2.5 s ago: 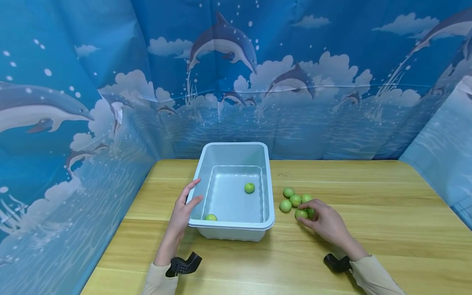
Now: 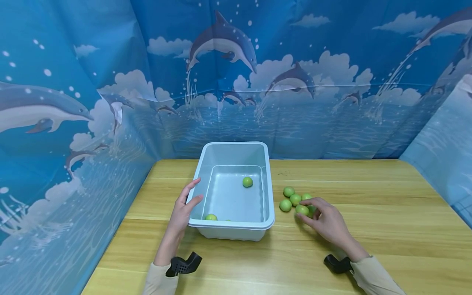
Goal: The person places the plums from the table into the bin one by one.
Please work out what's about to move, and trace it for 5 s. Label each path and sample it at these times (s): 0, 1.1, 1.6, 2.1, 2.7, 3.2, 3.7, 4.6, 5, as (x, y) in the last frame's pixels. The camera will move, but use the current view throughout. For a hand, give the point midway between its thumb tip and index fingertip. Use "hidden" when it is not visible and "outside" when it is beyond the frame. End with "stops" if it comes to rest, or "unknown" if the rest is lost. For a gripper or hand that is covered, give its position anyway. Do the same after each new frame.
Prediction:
green plum: (302, 211) (302, 206) (301, 202) (297, 196) (286, 191) (277, 189) (268, 188) (230, 180) (230, 180)
right hand: (306, 210) (307, 205) (307, 202) (304, 197) (294, 193) (283, 191) (272, 190) (263, 194) (273, 190)

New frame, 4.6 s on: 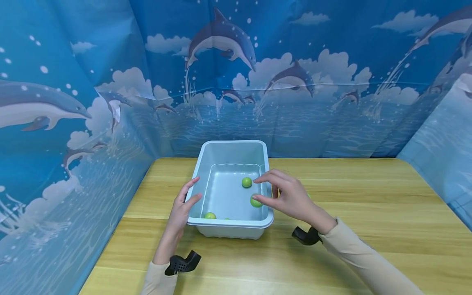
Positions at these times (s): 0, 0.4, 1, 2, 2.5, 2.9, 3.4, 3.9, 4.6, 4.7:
right hand: (262, 192) (272, 189) (293, 190) (311, 204) (312, 208) (313, 210) (314, 213) (312, 214) (309, 211) (309, 211)

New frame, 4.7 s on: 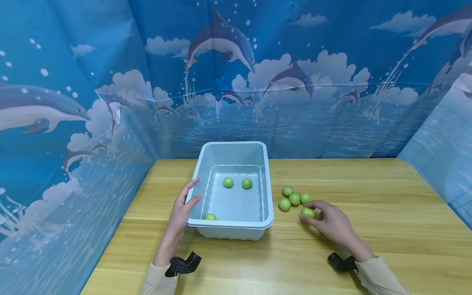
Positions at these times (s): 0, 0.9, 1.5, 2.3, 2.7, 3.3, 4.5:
green plum: (308, 213) (305, 208) (303, 203) (298, 196) (292, 193) (281, 190) (260, 191)
right hand: (309, 211) (307, 206) (305, 202) (301, 195) (295, 193) (284, 190) (262, 191)

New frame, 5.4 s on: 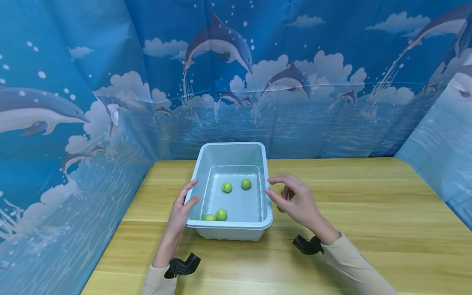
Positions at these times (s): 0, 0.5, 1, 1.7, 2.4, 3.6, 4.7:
right hand: (275, 189) (284, 188) (288, 191) (287, 200) (286, 204) stops

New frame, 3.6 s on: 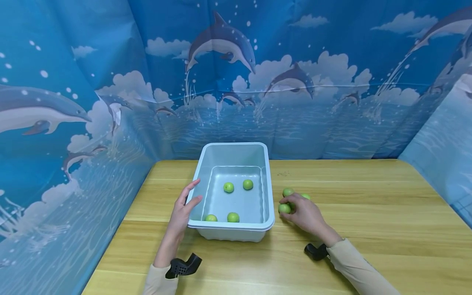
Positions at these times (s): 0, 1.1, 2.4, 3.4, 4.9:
green plum: (285, 209) (286, 208) (287, 201) (289, 193) (271, 185)
right hand: (288, 209) (288, 207) (291, 200) (294, 192) (275, 188)

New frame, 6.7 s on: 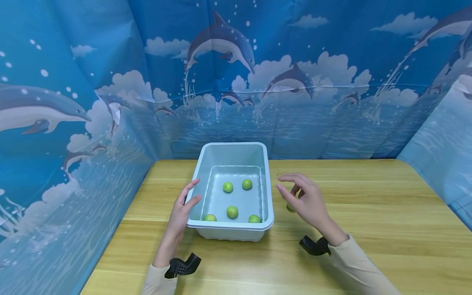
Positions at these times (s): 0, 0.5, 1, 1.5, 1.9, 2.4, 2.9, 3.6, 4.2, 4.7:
right hand: (286, 185) (300, 188) (306, 194) (307, 198) (307, 198) (309, 199) (308, 200) (308, 203) (307, 201) (308, 198)

